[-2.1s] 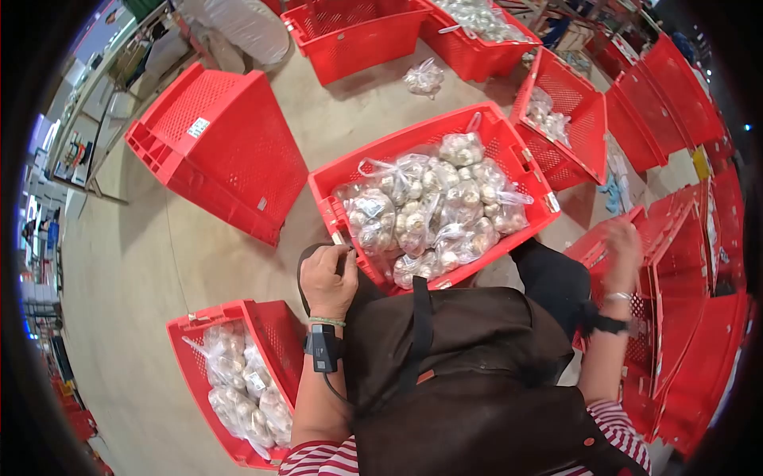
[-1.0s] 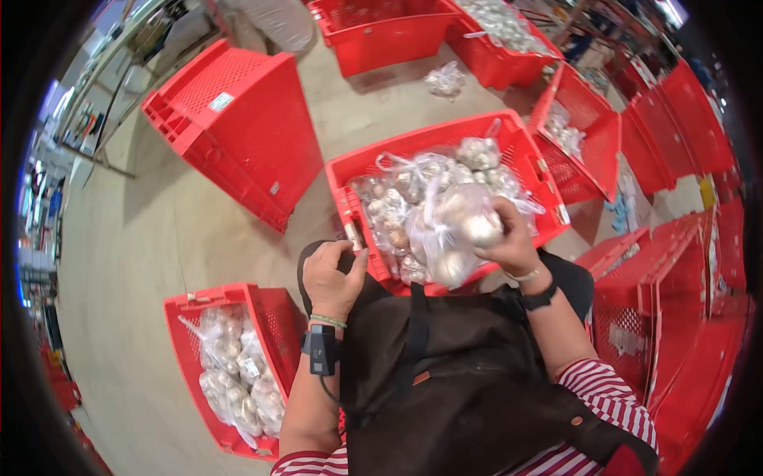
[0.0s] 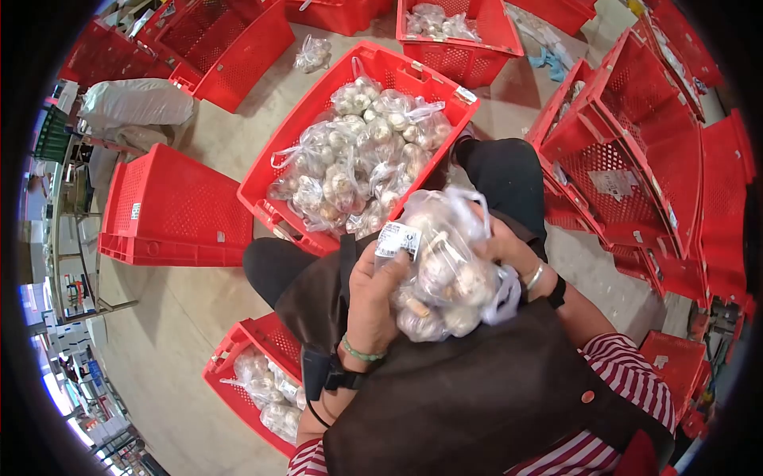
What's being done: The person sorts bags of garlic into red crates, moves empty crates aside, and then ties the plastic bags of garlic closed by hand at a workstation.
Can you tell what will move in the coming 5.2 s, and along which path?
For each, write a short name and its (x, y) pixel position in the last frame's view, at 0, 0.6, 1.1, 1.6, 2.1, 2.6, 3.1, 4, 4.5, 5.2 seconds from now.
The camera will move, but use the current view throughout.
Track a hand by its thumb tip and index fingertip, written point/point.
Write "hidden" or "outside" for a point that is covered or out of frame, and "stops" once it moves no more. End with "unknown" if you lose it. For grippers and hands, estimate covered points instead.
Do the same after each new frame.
clear bag of garlic: (441, 264) (431, 254) (422, 246) (417, 243) (403, 235) (642, 124) hidden hidden hidden hidden
clear bag of garlic: (311, 159) (311, 159) (311, 159) (311, 159) (311, 159) (311, 159) (311, 159) (303, 154) (332, 216) (422, 268)
left hand: (403, 256)/(406, 235) (403, 264)/(403, 230) (405, 272)/(404, 232) (394, 270)/(378, 216) (385, 241)/(363, 218) (288, 235)/(270, 226) (274, 231)/(262, 234) (253, 239)/(243, 245) (279, 256)/(307, 204) (412, 281)/(393, 224)
right hand: (473, 247)/(441, 202) (491, 220)/(424, 195) (449, 205)/(419, 201) (440, 204)/(425, 192) (437, 232)/(419, 201) (679, 140)/(672, 129) (589, 59)/(583, 56) (315, 152)/(308, 150) (368, 184)/(331, 158) (450, 248)/(418, 202)

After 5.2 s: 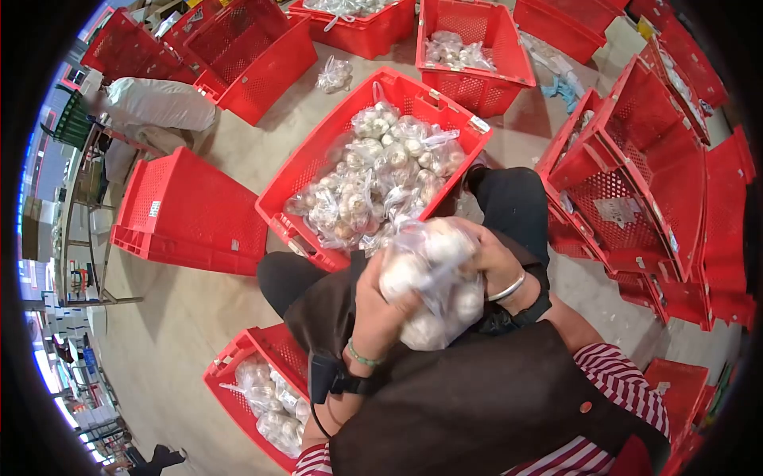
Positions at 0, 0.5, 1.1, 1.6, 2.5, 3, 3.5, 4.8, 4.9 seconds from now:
clear bag of garlic: (432, 283) (415, 267) (427, 259) (422, 257) (431, 230) (306, 305) (319, 349) (324, 354) (327, 355)
left hand: (422, 292)/(407, 242) (395, 265)/(373, 228) (394, 262)/(374, 231) (408, 262)/(379, 231) (429, 259)/(404, 236) (330, 338)/(245, 286) (312, 359)/(292, 333) (356, 377)/(338, 338) (357, 376)/(342, 336)
right hand: (458, 266)/(431, 223) (432, 217)/(406, 221) (437, 230)/(423, 215) (449, 218)/(434, 210) (443, 244)/(463, 189) (384, 332)/(352, 279) (334, 348)/(317, 332) (334, 364)/(316, 361) (339, 364)/(320, 361)

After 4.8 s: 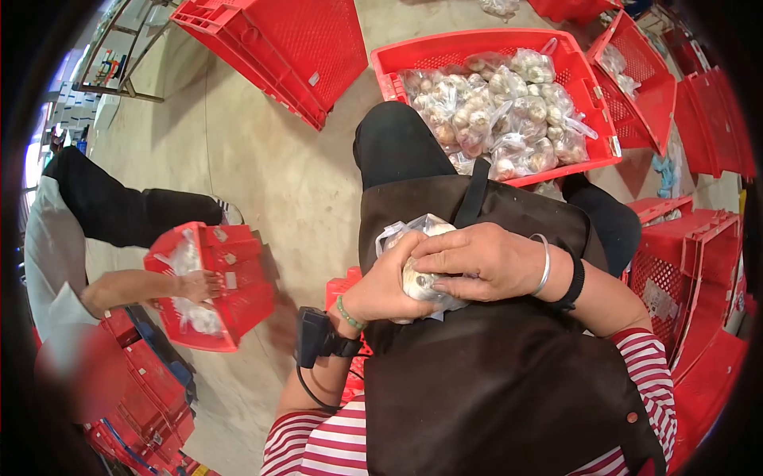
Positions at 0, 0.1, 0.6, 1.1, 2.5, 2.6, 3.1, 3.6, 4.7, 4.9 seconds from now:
clear bag of garlic: (420, 262) (422, 263) (418, 262) (412, 250) (411, 267) (411, 262) (451, 248) (724, 292) (699, 280) (694, 278)
clear bag of garlic: hidden hidden hidden hidden (538, 116) (538, 116) (538, 116) (538, 116) (526, 127) (583, 181)
left hand: (437, 307)/(440, 249) (439, 307)/(444, 249) (436, 300)/(446, 251) (452, 300)/(441, 262) (409, 254)/(413, 245) (398, 238)/(407, 234) (435, 247)/(448, 232) unknown
right hand: (442, 285)/(423, 270) (446, 287)/(426, 271) (452, 281)/(431, 267) (462, 278)/(445, 269) (454, 261)/(449, 254) (450, 245)/(450, 242) (533, 254)/(526, 242) (726, 288)/(729, 286) (546, 138)/(548, 107) (656, 209)/(654, 171)

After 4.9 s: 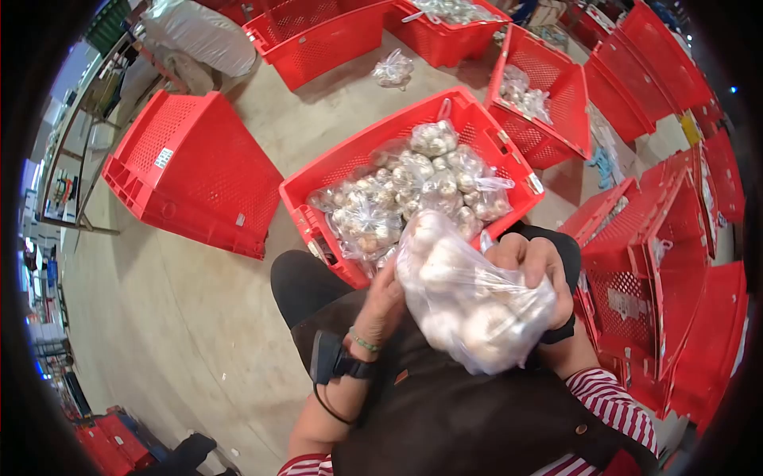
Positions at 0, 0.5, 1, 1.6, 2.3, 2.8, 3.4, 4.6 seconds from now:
clear bag of garlic: (475, 295) (476, 337) (474, 355) (467, 339) (462, 320) (460, 317) (471, 314) hidden
left hand: (403, 285)/(411, 248) (479, 351)/(470, 311) (480, 356)/(469, 326) (470, 370)/(464, 322) (449, 339)/(447, 309) (442, 340)/(447, 318) (478, 354)/(475, 325) (299, 260)/(295, 254)
right hand: (536, 326)/(534, 284) (531, 332)/(496, 291) (499, 372)/(482, 325) (500, 290)/(480, 294) (503, 308)/(486, 279) (506, 316)/(484, 284) (511, 321)/(496, 292) (450, 190)/(443, 175)

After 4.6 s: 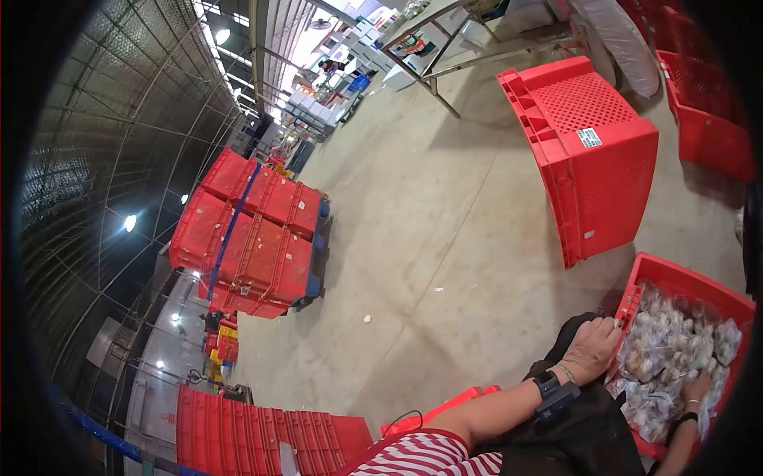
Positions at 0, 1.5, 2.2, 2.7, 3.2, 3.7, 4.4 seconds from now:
left hand: (612, 343)/(616, 337) outside outside outside outside outside/(612, 465) outside/(619, 459)

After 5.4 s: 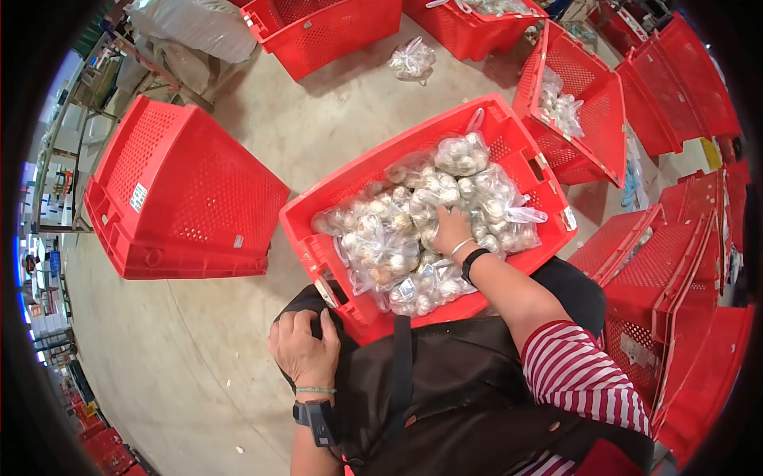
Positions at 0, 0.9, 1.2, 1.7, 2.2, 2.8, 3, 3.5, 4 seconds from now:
clear bag of garlic: (435, 217) (516, 438) (513, 466) (516, 473) (512, 450) (504, 444) (497, 455) (496, 438) (537, 427)
left hand: (322, 314)/(313, 319) (465, 437)/(479, 375) (489, 469)/(492, 423) outside/(501, 450) (485, 450)/(469, 406) (495, 464)/(458, 406) (495, 460)/(452, 413) (472, 446)/(470, 421) (506, 441)/(505, 396)
right hand: (439, 233)/(440, 211) (560, 372)/(521, 372) (533, 454)/(505, 408) (522, 474)/(520, 424) (544, 425)/(503, 414) (534, 403)/(497, 387) (529, 449)/(504, 383) (532, 409)/(505, 386) (548, 404)/(535, 383)

